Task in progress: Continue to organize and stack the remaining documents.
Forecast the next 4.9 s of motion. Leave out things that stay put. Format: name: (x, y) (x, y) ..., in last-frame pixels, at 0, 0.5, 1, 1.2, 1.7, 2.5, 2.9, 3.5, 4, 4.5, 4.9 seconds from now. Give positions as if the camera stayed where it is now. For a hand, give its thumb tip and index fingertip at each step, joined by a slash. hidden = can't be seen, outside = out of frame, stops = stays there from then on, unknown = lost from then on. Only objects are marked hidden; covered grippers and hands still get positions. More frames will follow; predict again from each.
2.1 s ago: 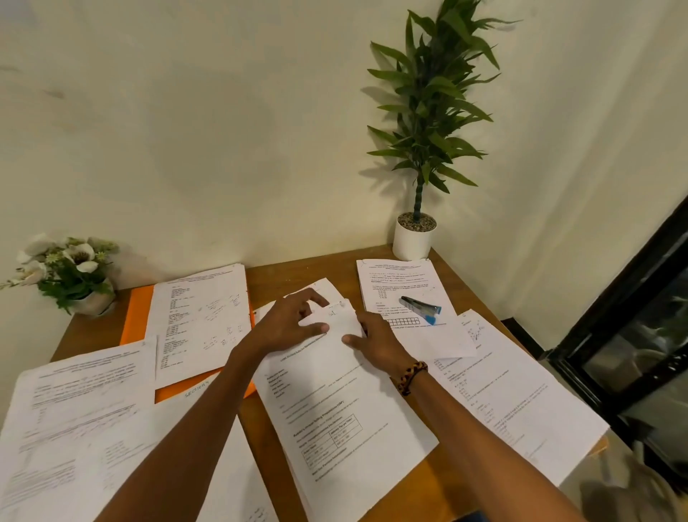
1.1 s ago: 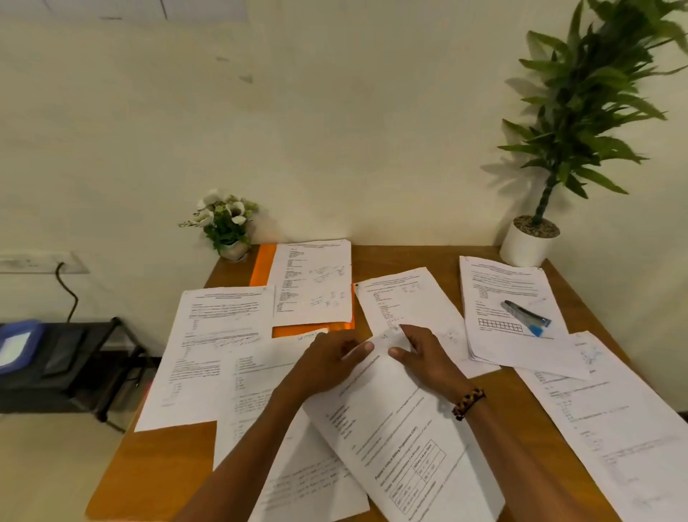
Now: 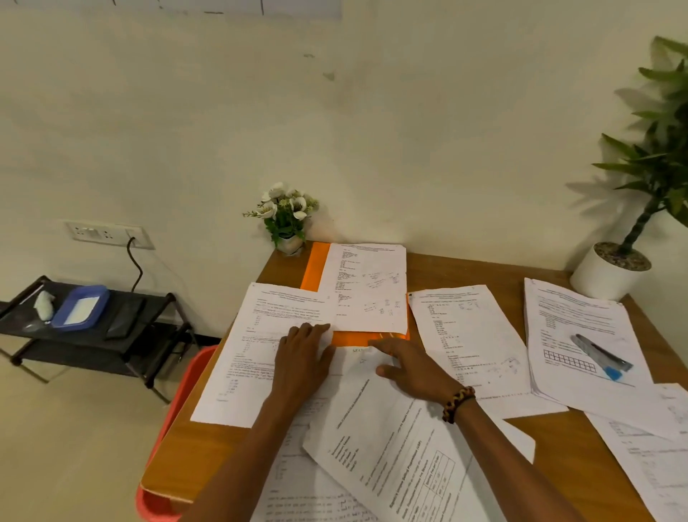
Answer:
stack of printed documents with a table on the top page: (403, 447) (398, 447) (395, 455) (378, 438) (287, 349) (223, 317) (253, 376) (295, 424) (321, 427) (346, 424) (359, 421)
printed sheet with paragraphs of text: (258, 353) (272, 351) (262, 344) (258, 340) hidden hidden hidden hidden hidden hidden hidden
printed sheet with handwritten lines: (306, 452) (308, 437) (308, 435) (296, 433) (316, 441) (316, 441) (316, 441) (379, 455) (400, 462) hidden hidden
left hand: (333, 343)/(326, 326) (322, 314)/(312, 283) (295, 271)/(295, 270) (294, 264)/(289, 262) (303, 232)/(292, 243) (266, 232)/(275, 218) (309, 270)/(301, 262) (347, 338)/(347, 346) (378, 356)/(378, 354) (389, 345)/(387, 342) (396, 341)/(398, 340)
right hand: (377, 367)/(372, 339) (377, 369)/(372, 341) (377, 369)/(372, 342) (371, 360)/(370, 341) (315, 265)/(326, 272) (284, 285)/(281, 258) (310, 322)/(307, 298) (406, 371)/(412, 368) (395, 369)/(398, 365) (401, 354)/(400, 355) (442, 353)/(450, 343)

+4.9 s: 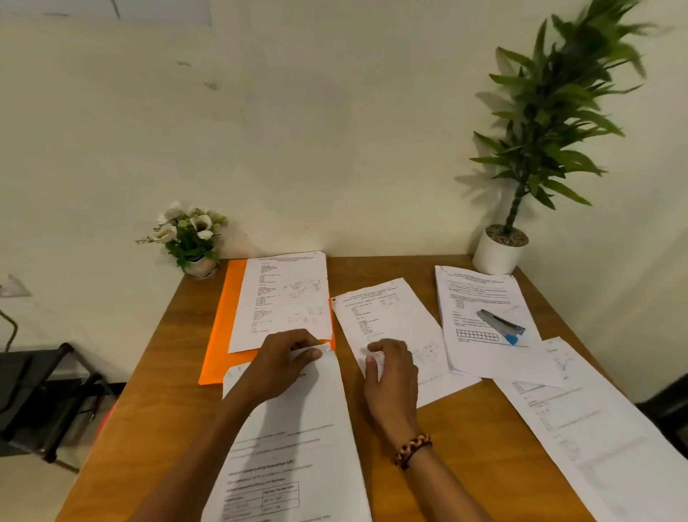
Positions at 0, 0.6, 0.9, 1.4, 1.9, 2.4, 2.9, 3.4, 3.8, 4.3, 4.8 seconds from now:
stack of printed documents with a table on the top page: (288, 443) (327, 444) (350, 450) (365, 452) (376, 454) (395, 453) (435, 468) (495, 491) (508, 483) (557, 483) outside
printed question sheet with pen sketches: (398, 339) (400, 413) (419, 434) (434, 442) (432, 444) hidden hidden hidden hidden hidden hidden
printed sheet with a corner scribble: (591, 430) (591, 430) (591, 430) (591, 430) (591, 430) (591, 430) (591, 430) (591, 430) (611, 449) (655, 458) outside
left hand: (318, 351)/(320, 349) (355, 347)/(355, 347) (387, 354)/(383, 353) (403, 354)/(400, 353) (416, 362)/(411, 362) (424, 358)/(424, 348) (471, 374)/(471, 372) (535, 396)/(523, 393) (541, 387)/(529, 386) (572, 371)/(559, 366) (666, 416)/(649, 412)
right hand: (364, 354)/(371, 342) (382, 405)/(391, 365) (408, 407)/(421, 363) (413, 398)/(442, 358) (429, 376)/(433, 374) (432, 368)/(431, 364) (472, 385)/(471, 374) (540, 404)/(539, 417) (577, 409)/(628, 403) (657, 447)/(675, 452) outside

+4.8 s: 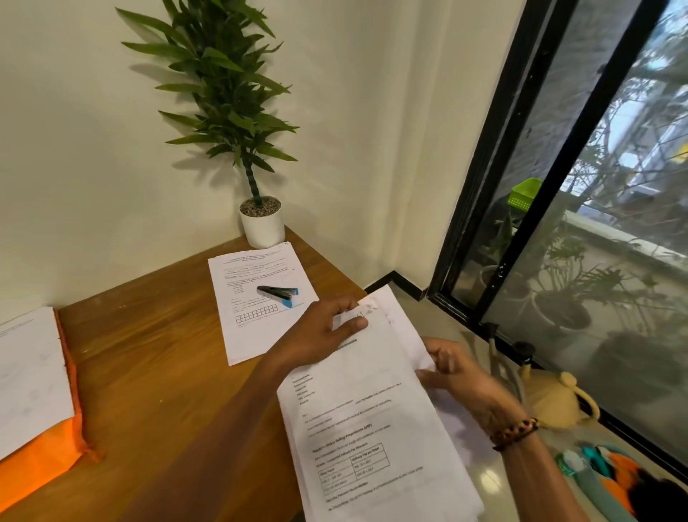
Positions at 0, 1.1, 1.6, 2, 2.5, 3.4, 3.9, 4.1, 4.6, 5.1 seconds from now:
stack of printed documents with a table on the top page: (371, 422) (218, 402) (147, 374) (95, 351) (112, 344) (117, 407) (66, 509) outside outside outside
printed sheet with a text column and scribbles: (27, 377) (27, 377) (27, 377) (27, 377) (27, 377) (27, 377) (27, 377) (27, 377) (4, 391) outside
left hand: (367, 318)/(360, 319) (121, 329)/(95, 317) (61, 326)/(74, 311) (39, 345)/(41, 320) (43, 342)/(33, 319) outside outside/(10, 401) outside outside outside
right hand: (410, 371)/(399, 356) (244, 338)/(240, 327) (185, 322)/(183, 294) (139, 319)/(145, 310) (144, 312)/(165, 283) (128, 352)/(140, 347) (58, 449)/(79, 425) (58, 378)/(74, 385) (30, 398)/(68, 382) (38, 406)/(77, 372)

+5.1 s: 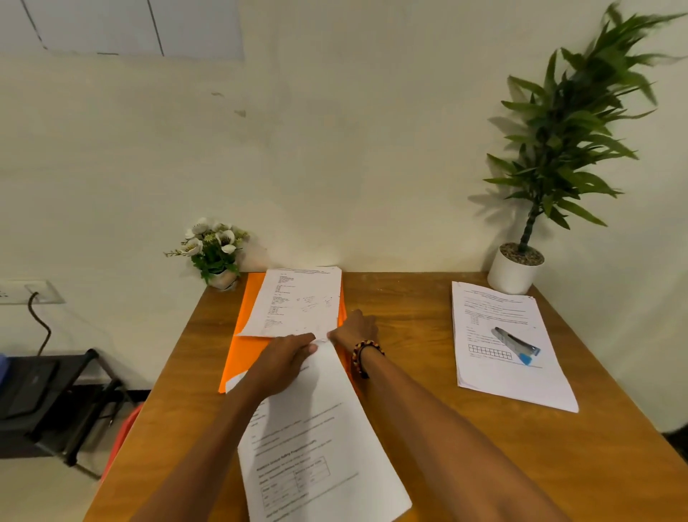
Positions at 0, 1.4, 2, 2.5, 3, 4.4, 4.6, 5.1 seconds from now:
stack of printed documents with a table on the top page: (314, 436) (327, 438) (349, 430) (363, 430) (367, 436) (417, 393) (422, 358) (427, 311)
printed sheet with a text column and scribbles: (298, 305) (381, 391) (391, 377) hidden hidden hidden hidden hidden
left hand: (313, 345)/(315, 355) (343, 340)/(348, 339) (349, 333)/(346, 338) (362, 332)/(362, 319) (375, 332)/(380, 326) (377, 308)/(384, 305) (389, 285)/(396, 285) (406, 280)/(415, 274)
right hand: (327, 334)/(348, 323) (402, 433)/(402, 404) (369, 347)/(376, 335) (371, 347)/(363, 327) (385, 331)/(377, 343) (447, 344)/(454, 331) (454, 306)/(452, 293) (452, 297)/(455, 285)

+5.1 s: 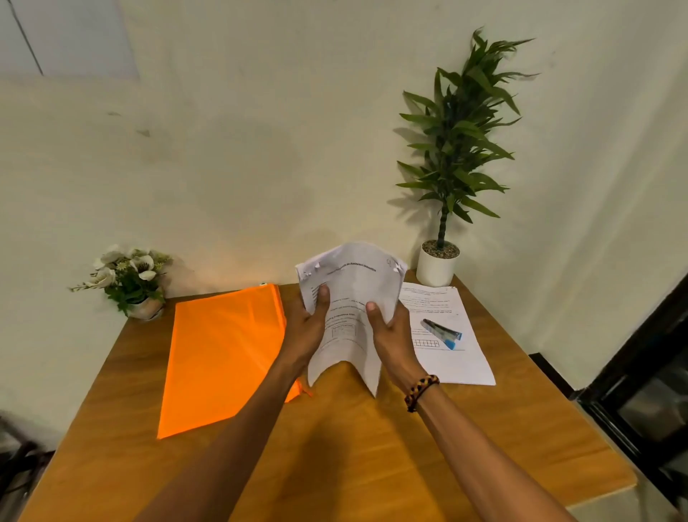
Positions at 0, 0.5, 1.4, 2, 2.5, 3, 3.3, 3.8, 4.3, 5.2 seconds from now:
stack of printed documents with a table on the top page: (348, 312) (338, 308) (336, 324) (354, 320) (353, 315) (341, 322) (343, 340) (325, 348) (342, 327) (330, 371)
left hand: (325, 285)/(334, 278) (318, 290)/(320, 281) (289, 308)/(291, 317) (328, 343)/(327, 324) (326, 347)/(322, 326) (285, 333)/(280, 329) (286, 320)/(299, 314) (282, 313)/(294, 312) (306, 289)/(316, 291) (291, 288)/(306, 288)
right hand: (368, 296)/(373, 285) (362, 306)/(368, 303) (385, 322)/(394, 310) (376, 327)/(391, 310) (369, 338)/(377, 326) (384, 349)/(394, 335) (366, 377)/(373, 359) (391, 336)/(378, 331) (368, 319)/(364, 305) (355, 352)/(362, 333)

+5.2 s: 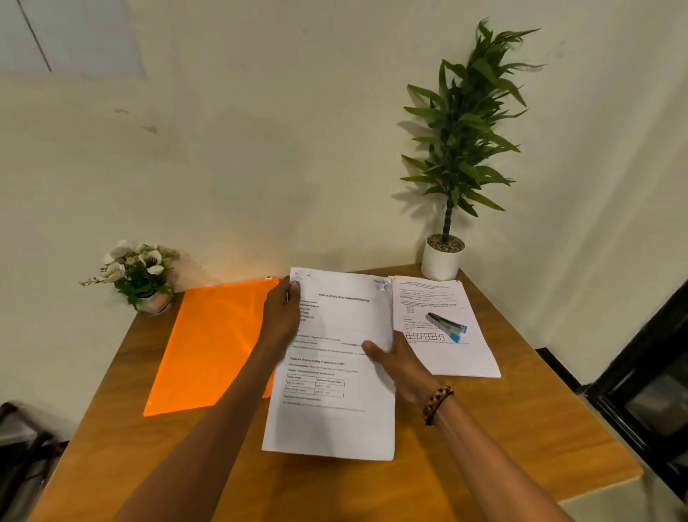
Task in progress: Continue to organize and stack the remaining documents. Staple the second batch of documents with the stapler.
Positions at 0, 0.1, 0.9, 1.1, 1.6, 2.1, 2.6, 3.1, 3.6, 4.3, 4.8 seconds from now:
stack of printed documents with a table on the top page: (335, 364) (334, 375) (342, 433) (347, 432) (355, 435) (354, 416) (352, 419) (347, 424) (345, 430) (352, 436) (361, 435)
blue and silver stapler: (446, 326) (446, 326) (446, 326) (446, 326) (446, 326) (446, 326) (440, 322) (419, 342) (416, 354) (416, 353) (419, 336)
left hand: (296, 282)/(311, 282) (299, 289)/(313, 295) (372, 338)/(372, 347) (378, 340)/(373, 351) (395, 348)/(391, 349) (401, 345)/(397, 357) (403, 350)/(396, 362) (410, 361)/(407, 366) (408, 364)/(406, 366) (410, 357)/(407, 367) (410, 367)/(403, 375)
right hand: (360, 345)/(367, 326) (361, 356)/(367, 335) (368, 332)/(377, 342) (385, 333)/(392, 344) (402, 348)/(407, 353) (417, 333)/(422, 334) (436, 321)/(442, 322) (414, 340)/(413, 341) (409, 352)/(410, 353) (412, 345)/(418, 357) (414, 330)/(409, 338)

